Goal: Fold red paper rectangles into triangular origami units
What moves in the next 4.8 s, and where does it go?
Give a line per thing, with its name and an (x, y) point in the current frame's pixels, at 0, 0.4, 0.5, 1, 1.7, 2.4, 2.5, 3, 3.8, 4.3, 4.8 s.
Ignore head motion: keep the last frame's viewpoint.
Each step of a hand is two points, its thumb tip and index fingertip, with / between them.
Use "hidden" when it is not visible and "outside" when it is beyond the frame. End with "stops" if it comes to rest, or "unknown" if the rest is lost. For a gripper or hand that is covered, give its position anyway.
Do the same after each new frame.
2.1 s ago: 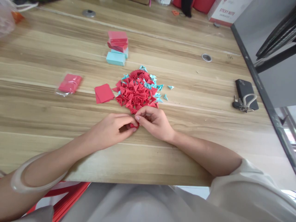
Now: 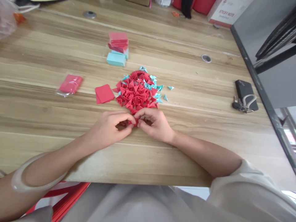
left hand: (133, 124)/(134, 127) (133, 124)/(133, 125) (133, 124)/(133, 125) (132, 124)/(133, 123) (131, 122)/(133, 122) (132, 118)/(134, 121) (133, 118)/(135, 121) (134, 123)/(134, 122) (132, 124)/(132, 126) (131, 124)/(131, 126) (131, 122)/(132, 123)
right hand: (141, 124)/(135, 122) (143, 124)/(136, 121) (141, 124)/(136, 121) (136, 122)/(135, 120) (136, 121)/(136, 121) (134, 120)/(133, 121) (134, 120)/(134, 121) (135, 121)/(135, 121) (136, 123)/(135, 124) stops

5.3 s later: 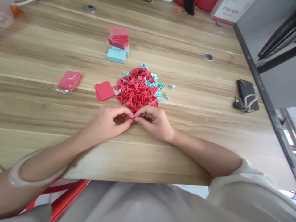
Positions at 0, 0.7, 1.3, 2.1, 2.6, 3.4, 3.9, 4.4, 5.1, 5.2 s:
right hand: (135, 120)/(135, 120) (136, 120)/(134, 121) (137, 121)/(134, 122) (137, 118)/(135, 113) (136, 118)/(134, 115) (137, 117)/(133, 115) (136, 117)/(133, 116) (137, 121)/(135, 121) (136, 119)/(134, 118) (136, 119)/(134, 118)

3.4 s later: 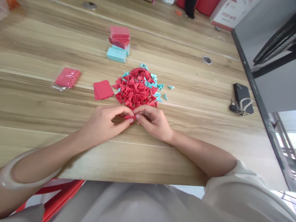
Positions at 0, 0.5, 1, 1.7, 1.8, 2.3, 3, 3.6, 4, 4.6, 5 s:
right hand: (136, 117)/(132, 115) (135, 117)/(132, 116) (136, 121)/(134, 121) (134, 119)/(132, 118) (135, 119)/(133, 118) (133, 119)/(131, 119) (133, 117)/(137, 120) (130, 120)/(136, 120) (130, 121)/(134, 120) (130, 120)/(135, 121) (131, 120)/(135, 123)

